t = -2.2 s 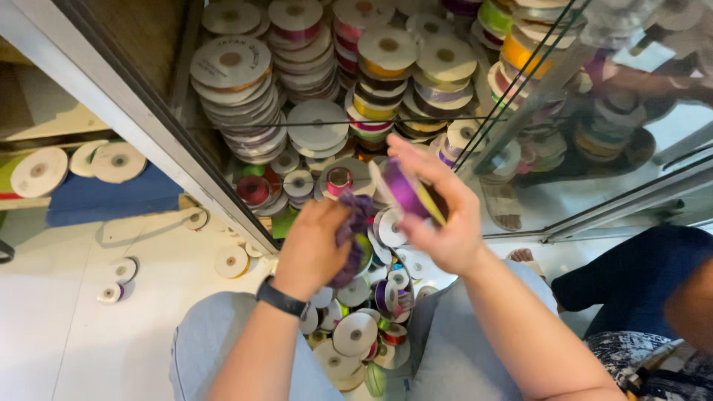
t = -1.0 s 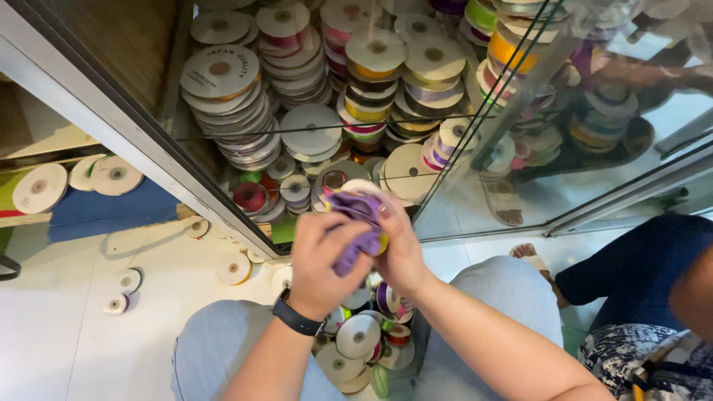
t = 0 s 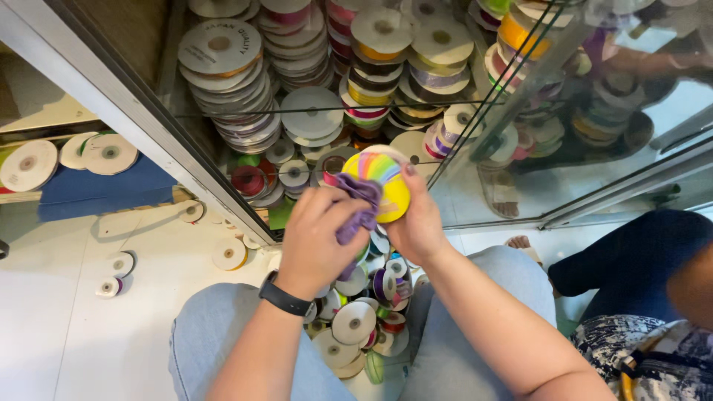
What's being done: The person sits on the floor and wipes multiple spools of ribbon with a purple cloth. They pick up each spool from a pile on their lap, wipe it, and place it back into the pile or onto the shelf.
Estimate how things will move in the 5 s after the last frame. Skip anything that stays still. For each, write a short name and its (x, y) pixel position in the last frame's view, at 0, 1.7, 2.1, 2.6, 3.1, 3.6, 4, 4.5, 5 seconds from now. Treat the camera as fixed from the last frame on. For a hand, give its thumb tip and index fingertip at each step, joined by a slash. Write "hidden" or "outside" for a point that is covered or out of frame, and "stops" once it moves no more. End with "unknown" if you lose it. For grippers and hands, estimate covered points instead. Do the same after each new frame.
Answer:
purple cloth: (356, 209) (286, 191) (274, 199) (270, 200) (276, 202) (333, 223) (372, 231) (372, 247) (377, 224)
green ribbon spool with yellow Arrow label: (347, 242) (347, 242) (347, 242) (333, 244) (332, 248) (368, 218) (389, 210) (387, 210) (381, 208)
left hand: (360, 229)/(365, 211) (286, 188)/(286, 169) (272, 189)/(265, 176) (267, 191)/(261, 177) (273, 195)/(267, 179) (341, 223)/(335, 195) (375, 246)/(374, 228) (374, 266)/(375, 247) (377, 245)/(378, 222)

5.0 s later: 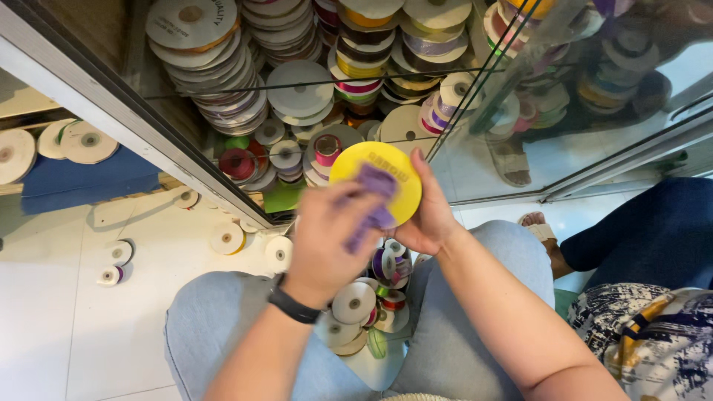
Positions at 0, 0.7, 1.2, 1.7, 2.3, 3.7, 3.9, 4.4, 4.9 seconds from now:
purple cloth: (371, 203) (377, 207) (369, 199) (313, 195) (370, 199) (342, 181) (341, 187) (341, 184) (316, 180)
green ribbon spool with yellow Arrow label: (375, 185) (359, 195) (367, 193) (381, 188) (360, 194) outside outside hidden hidden
left hand: (372, 224)/(372, 200) (380, 220)/(391, 209) (369, 214)/(380, 200) (313, 189)/(313, 168) (358, 209)/(376, 188) (339, 192)/(351, 168) (337, 192)/(348, 167) (336, 188)/(344, 164) (319, 177)/(318, 154)
right hand: (418, 158)/(362, 174) (392, 170)/(357, 188) (398, 169)/(361, 181) (421, 156)/(367, 168) (395, 171)/(352, 183) (364, 31)/(348, 15) outside outside outside

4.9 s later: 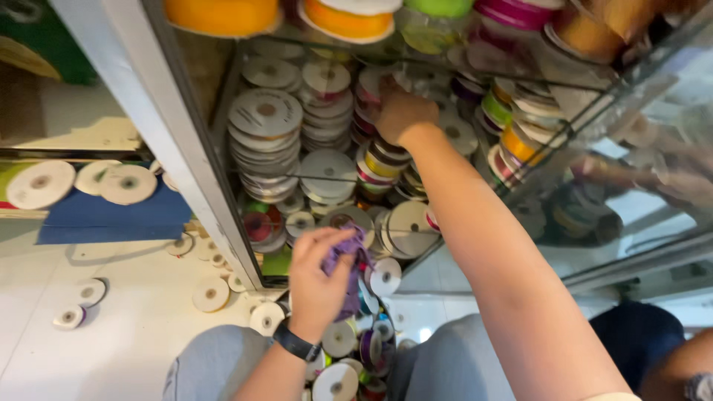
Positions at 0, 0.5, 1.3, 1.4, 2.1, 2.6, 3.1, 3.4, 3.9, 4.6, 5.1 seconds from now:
purple cloth: (345, 262) (300, 254) (299, 256) (298, 256) (303, 258) (302, 254) (334, 269) (384, 283) (325, 261) (378, 304) (380, 301)
small pink ribbon roll: (343, 223) (343, 223) (343, 223) (343, 230) (339, 279) (337, 312) hidden hidden hidden hidden hidden
cream spool of patterned purple ribbon: (352, 222) (352, 222) (352, 222) (352, 222) (352, 222) (354, 235) (371, 276) (378, 275) (374, 287) (393, 296) (395, 301)
left hand: (348, 259)/(352, 240) (293, 238)/(288, 220) (293, 232)/(281, 217) (293, 232)/(281, 217) (298, 233)/(286, 218) (296, 231)/(285, 217) (342, 260)/(332, 227) (380, 294)/(393, 275) (331, 253)/(334, 239) (384, 292)/(385, 271) (375, 295)/(383, 280)
right hand: (370, 109)/(384, 81) (379, 92)/(382, 77) (341, 255)/(368, 231) (334, 248)/(360, 224) (319, 312)/(329, 295) (363, 248)/(369, 263) (386, 290)/(381, 267) (403, 284)/(395, 261) (408, 297)/(397, 267) (415, 287)/(386, 280) (416, 287)/(387, 282)

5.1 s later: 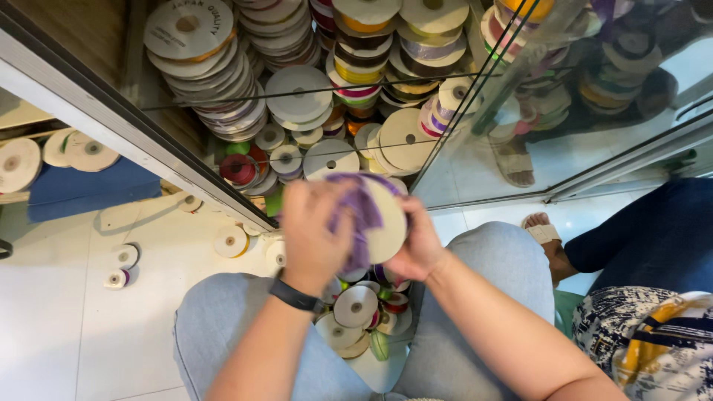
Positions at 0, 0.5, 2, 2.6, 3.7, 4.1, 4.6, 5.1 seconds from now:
purple cloth: (356, 221) (380, 228) (394, 226) (352, 211) (352, 210) (340, 210) (346, 204) (385, 230)
cream spool of patterned purple ribbon: (370, 218) (355, 213) (362, 204) (352, 245) (372, 216) (365, 220) (363, 225) (360, 209)
left hand: (351, 215)/(355, 197) (371, 228)/(391, 214) (413, 251)/(409, 231) (334, 217)/(346, 199) (370, 215)/(364, 195) (344, 198)/(346, 187) (354, 214)/(358, 203) (390, 248)/(396, 237)
right hand: (397, 199)/(365, 199) (393, 212)/(363, 216) (397, 210)/(370, 203) (374, 221)/(340, 214) (400, 194)/(366, 198) (387, 197)/(361, 209) (380, 205)/(361, 217) (398, 207)/(376, 221)

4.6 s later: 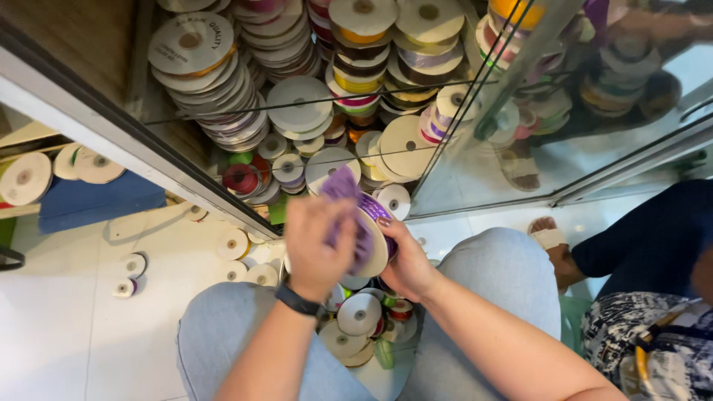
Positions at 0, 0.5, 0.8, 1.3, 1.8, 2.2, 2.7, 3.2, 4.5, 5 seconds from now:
purple cloth: (344, 214) (383, 238) (347, 217) (375, 227) (379, 229) (376, 224) (374, 224) (376, 224) (360, 224) (326, 219)
cream spool of patterned purple ribbon: (362, 234) (358, 218) (370, 231) (362, 224) (350, 219) (349, 221) (346, 225) (345, 220) (418, 162) (368, 70)
left hand: (352, 223)/(356, 212) (389, 257)/(394, 246) (354, 228)/(358, 217) (384, 250)/(392, 237) (386, 243)/(392, 230) (383, 248)/(388, 234) (380, 249)/(385, 237) (385, 248)/(392, 238) (367, 235)/(374, 226) (324, 212)/(327, 203)
right hand: (379, 214)/(360, 226) (397, 215)/(376, 229) (390, 212)/(369, 223) (395, 216)/(373, 229) (392, 217)/(371, 230) (383, 227)/(378, 244) (379, 239)/(366, 254) (389, 225)/(369, 241) (471, 164)/(434, 134) (401, 95)/(382, 86)

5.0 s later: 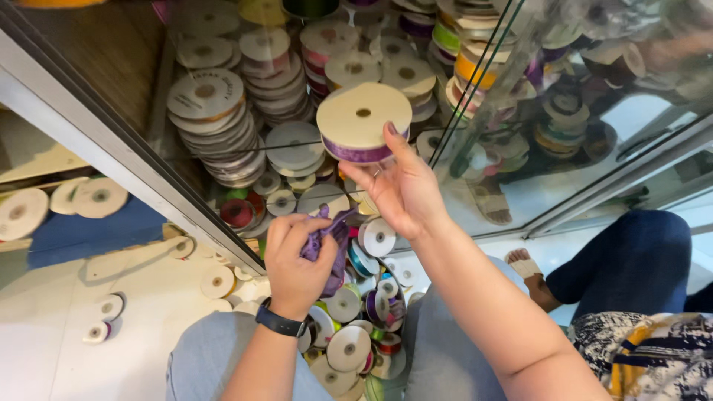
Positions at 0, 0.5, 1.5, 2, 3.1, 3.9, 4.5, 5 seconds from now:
purple cloth: (326, 245) (263, 234) (271, 240) (338, 243) (277, 244) (357, 257) (298, 237) (247, 232)
white spool of black ribbon: (323, 204) (323, 204) (319, 242) (339, 244) (333, 235) (367, 242) (352, 110) (357, 97)
left hand: (324, 239)/(328, 230) (252, 225)/(250, 217) (271, 226)/(238, 207) (344, 242)/(345, 229) (287, 237)/(280, 206) (350, 253)/(348, 241) (281, 228)/(275, 222) (211, 227)/(205, 230)
right hand: (392, 139)/(375, 131) (353, 184)/(360, 181) (330, 254)/(341, 246) (368, 228)/(344, 232) (373, 227)/(354, 219) (379, 224)/(351, 238) (344, 171)/(336, 87) (316, 243)/(306, 224)

